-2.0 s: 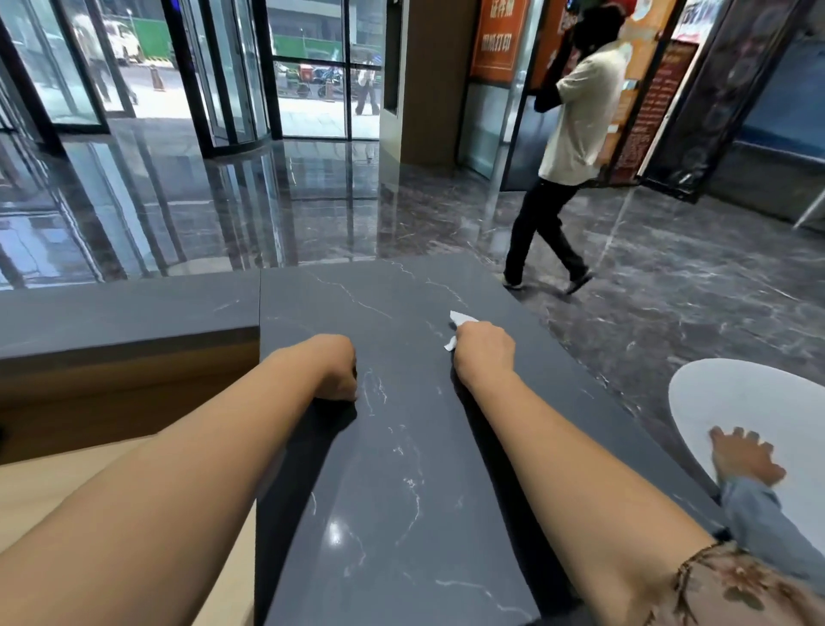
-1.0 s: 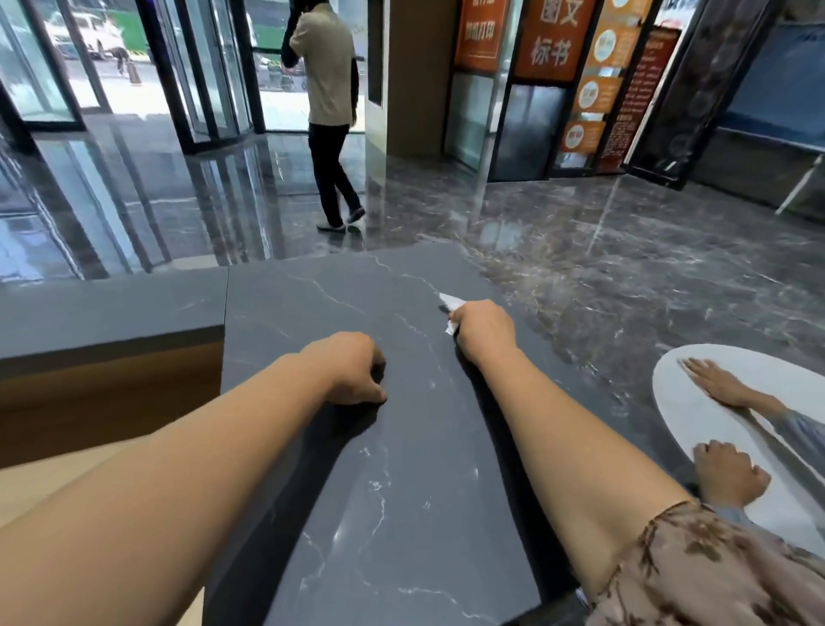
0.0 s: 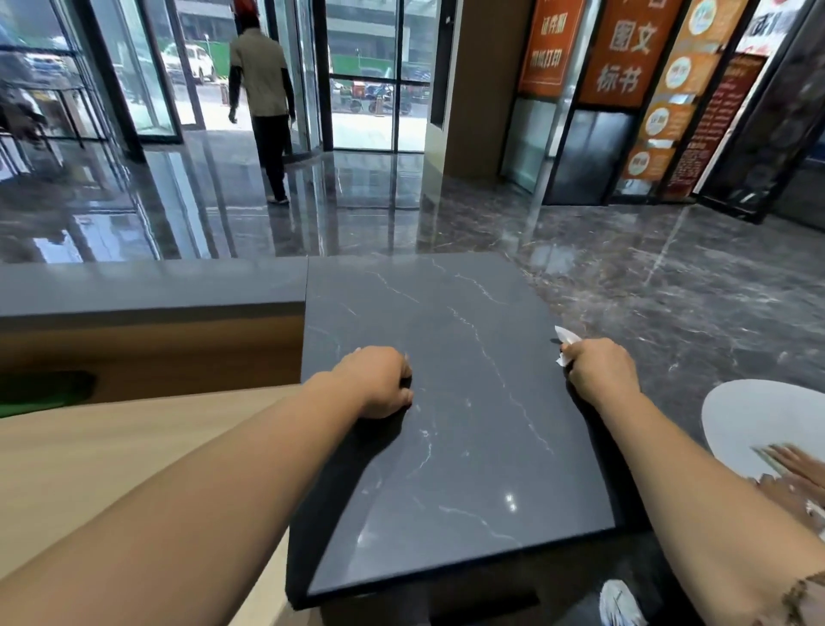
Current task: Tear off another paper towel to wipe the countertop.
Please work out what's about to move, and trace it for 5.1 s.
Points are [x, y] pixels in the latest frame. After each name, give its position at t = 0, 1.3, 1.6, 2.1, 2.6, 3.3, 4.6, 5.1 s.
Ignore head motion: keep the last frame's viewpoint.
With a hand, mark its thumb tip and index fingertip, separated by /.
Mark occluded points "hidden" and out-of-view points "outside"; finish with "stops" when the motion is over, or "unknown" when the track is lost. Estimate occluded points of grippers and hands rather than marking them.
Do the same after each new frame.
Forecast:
crumpled white paper towel: [566, 342] [340, 499] [507, 489] [308, 555] [284, 398] [520, 451] [446, 381] [542, 314]
left hand: [409, 390]/[403, 383] [262, 502]/[302, 486] [290, 502]/[312, 489] [222, 547]/[252, 498] [204, 496]/[251, 465] [334, 504]/[344, 497] [424, 419]/[417, 409] [432, 423]/[413, 402]
right hand: [576, 365]/[562, 353] [338, 535]/[323, 509] [524, 512]/[488, 465] [321, 590]/[291, 568] [316, 421]/[290, 398] [552, 496]/[508, 453] [473, 409]/[448, 387] [558, 328]/[550, 320]

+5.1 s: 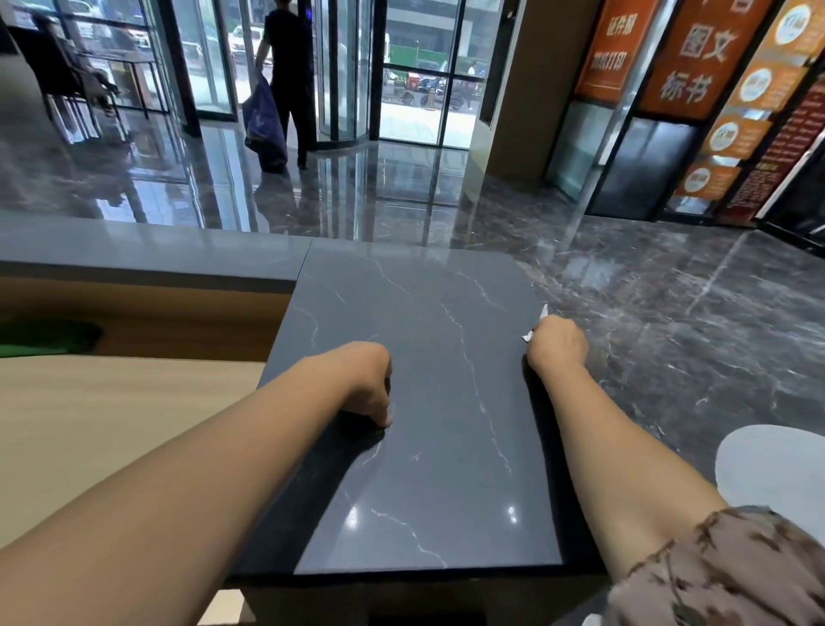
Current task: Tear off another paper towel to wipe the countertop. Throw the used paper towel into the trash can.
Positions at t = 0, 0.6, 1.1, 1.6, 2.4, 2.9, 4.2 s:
crumpled white paper towel: [538, 323] [408, 369] [386, 473] [296, 509] outside outside outside
left hand: [391, 418]/[379, 394] [385, 421]/[356, 406] [294, 483]/[272, 473] [211, 499]/[237, 495] outside outside outside
right hand: [551, 338]/[546, 330] [432, 398]/[413, 383] [394, 508]/[401, 453] [289, 541]/[322, 475] outside outside outside

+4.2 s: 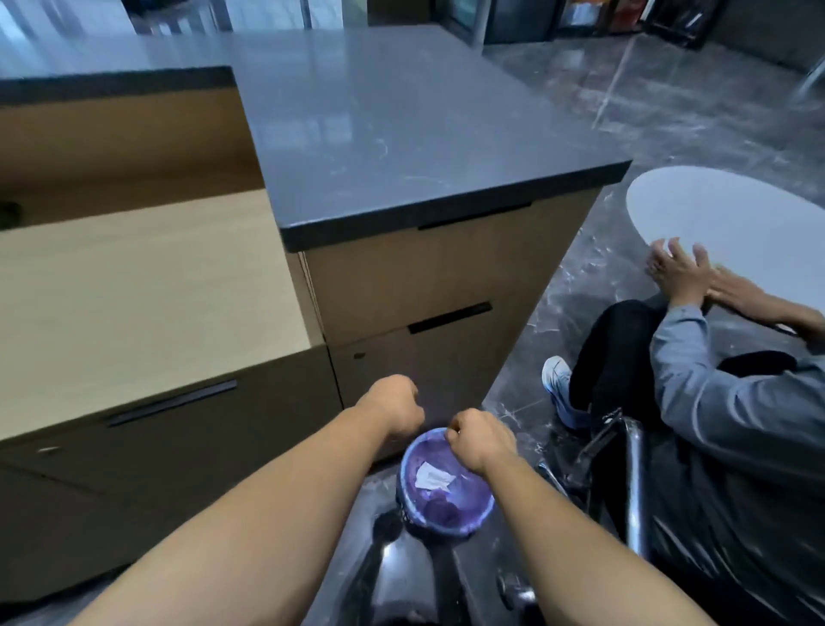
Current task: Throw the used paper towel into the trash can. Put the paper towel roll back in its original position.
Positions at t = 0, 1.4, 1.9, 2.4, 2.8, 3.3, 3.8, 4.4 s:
white paper towel roll: hidden outside outside outside outside outside outside [59, 183]
left hand: [416, 407]/[411, 409] outside outside outside outside outside outside [5, 212]/outside
right hand: [453, 429]/[455, 434] outside outside outside outside outside outside [32, 184]/[59, 188]

